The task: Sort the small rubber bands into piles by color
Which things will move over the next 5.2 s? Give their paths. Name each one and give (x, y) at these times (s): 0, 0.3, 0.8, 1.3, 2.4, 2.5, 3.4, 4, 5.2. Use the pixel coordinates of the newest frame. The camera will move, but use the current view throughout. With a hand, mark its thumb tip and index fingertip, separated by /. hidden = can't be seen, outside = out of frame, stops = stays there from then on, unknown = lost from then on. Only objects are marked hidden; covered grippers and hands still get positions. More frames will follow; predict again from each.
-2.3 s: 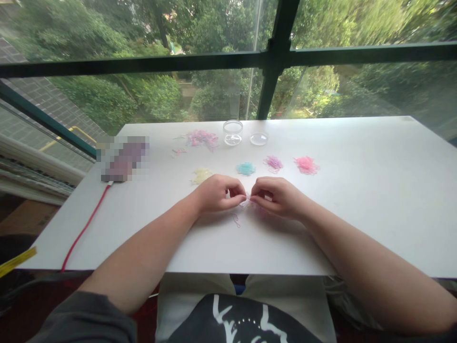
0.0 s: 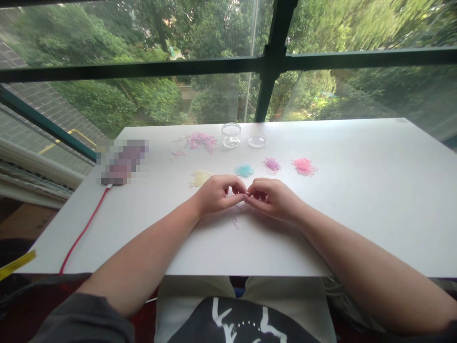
yellow rubber band: (246, 195) (247, 195) (248, 197) (247, 197) (241, 192) (233, 187) hidden hidden hidden
left hand: (245, 197)/(245, 196) (246, 197)/(245, 196) (243, 196)/(244, 196) (244, 196)/(244, 197) (238, 193)/(238, 194) (230, 187)/(230, 189) (196, 172)/(203, 168) (224, 200)/(232, 202) (238, 196)/(239, 198)
right hand: (247, 200)/(250, 201) (248, 200)/(253, 203) (254, 200)/(255, 203) (251, 200)/(251, 202) (252, 203)/(250, 203) (250, 208)/(246, 207) (258, 194)/(253, 196) (255, 204)/(250, 207) (251, 197)/(251, 200)

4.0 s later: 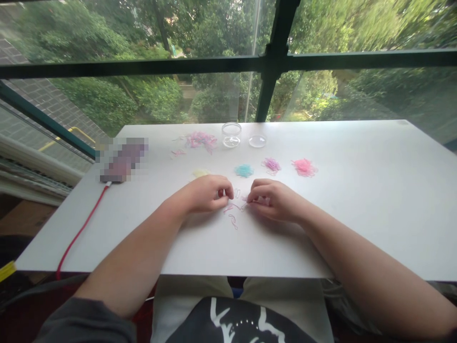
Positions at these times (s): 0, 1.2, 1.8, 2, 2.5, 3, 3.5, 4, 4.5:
left hand: (224, 199)/(231, 202) (238, 196)/(238, 198) (235, 195)/(236, 197) (236, 196)/(237, 198) (234, 200)/(236, 201) (237, 200)/(238, 201) stops
right hand: (254, 204)/(250, 207) (251, 197)/(251, 200) (250, 199)/(249, 194) (249, 200)/(248, 200) (254, 200)/(252, 202) (257, 200)/(255, 200) (258, 200)/(255, 202) stops

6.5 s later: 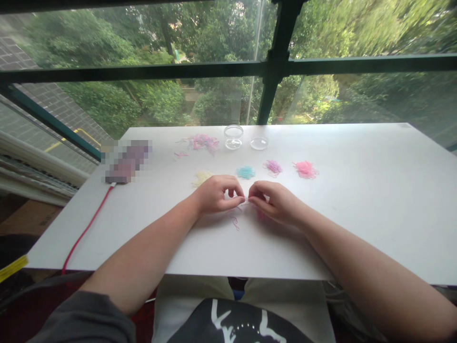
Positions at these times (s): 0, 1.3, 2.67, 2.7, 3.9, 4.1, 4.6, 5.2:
yellow rubber band: (246, 199) (245, 200) (232, 192) (232, 192) (209, 176) hidden hidden hidden
left hand: (242, 199)/(242, 201) (239, 201)/(239, 202) (229, 192)/(229, 193) (229, 193)/(229, 193) (205, 176)/(211, 172) (215, 187)/(216, 174) (209, 179)/(215, 172) (209, 176)/(217, 174)
right hand: (252, 199)/(254, 202) (251, 201)/(255, 204) (265, 185)/(258, 187) (266, 184)/(258, 186) (258, 196)/(255, 198) (262, 193)/(255, 195) stops

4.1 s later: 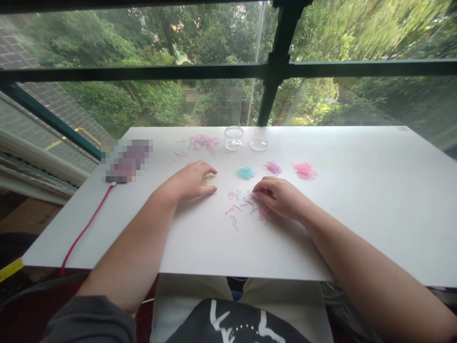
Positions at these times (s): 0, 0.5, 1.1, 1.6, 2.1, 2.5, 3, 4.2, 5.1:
left hand: (215, 188)/(216, 175) (209, 180)/(216, 173) (209, 177)/(217, 175) (246, 201)/(247, 196) (239, 194)/(241, 196) (240, 194)/(241, 196) (240, 196)/(242, 198) (241, 199)/(242, 200) (244, 202)/(244, 203)
right hand: (261, 195)/(254, 196) (264, 191)/(253, 192) (263, 192)/(255, 193) (255, 195)/(252, 197) (258, 195)/(253, 197) (255, 198)/(253, 199) (255, 198)/(254, 201) (255, 200)/(255, 202) (252, 201)/(254, 205)

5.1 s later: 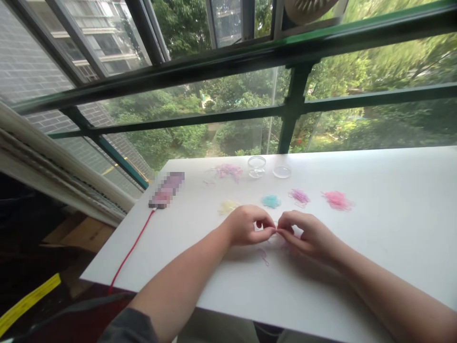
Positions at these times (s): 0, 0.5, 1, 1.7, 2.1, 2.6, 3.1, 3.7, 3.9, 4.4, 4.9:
yellow rubber band: (276, 230) (276, 230) (276, 231) (263, 223) (234, 207) hidden hidden hidden hidden hidden hidden
left hand: (274, 232)/(273, 233) (271, 231)/(273, 233) (271, 230)/(270, 232) (259, 222)/(257, 225) (232, 206)/(231, 207) (249, 217)/(256, 217) (254, 226)/(262, 221) (266, 234)/(274, 228) (268, 234)/(275, 228) (273, 230)/(274, 223) (273, 231)/(274, 231)
right hand: (281, 231)/(285, 236) (283, 232)/(285, 237) (284, 232)/(288, 236) (288, 229)/(290, 234) (293, 219)/(292, 221) (296, 219)/(286, 221) (291, 227)/(285, 228) (289, 229)/(284, 230) stops

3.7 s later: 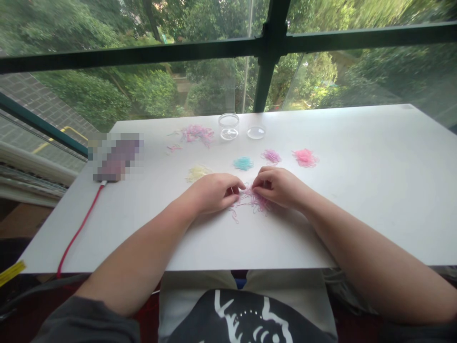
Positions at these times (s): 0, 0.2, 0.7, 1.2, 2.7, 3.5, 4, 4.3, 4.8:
yellow rubber band: hidden hidden (250, 187) (248, 191) (247, 191) (229, 180) (198, 168) hidden hidden
left hand: (236, 197)/(244, 191) (238, 197)/(245, 191) (243, 193)/(245, 186) (243, 194)/(244, 194) (243, 191)/(243, 193) (224, 180)/(223, 183) (194, 170)/(195, 171) (191, 166)/(196, 164) (210, 179)/(214, 181)

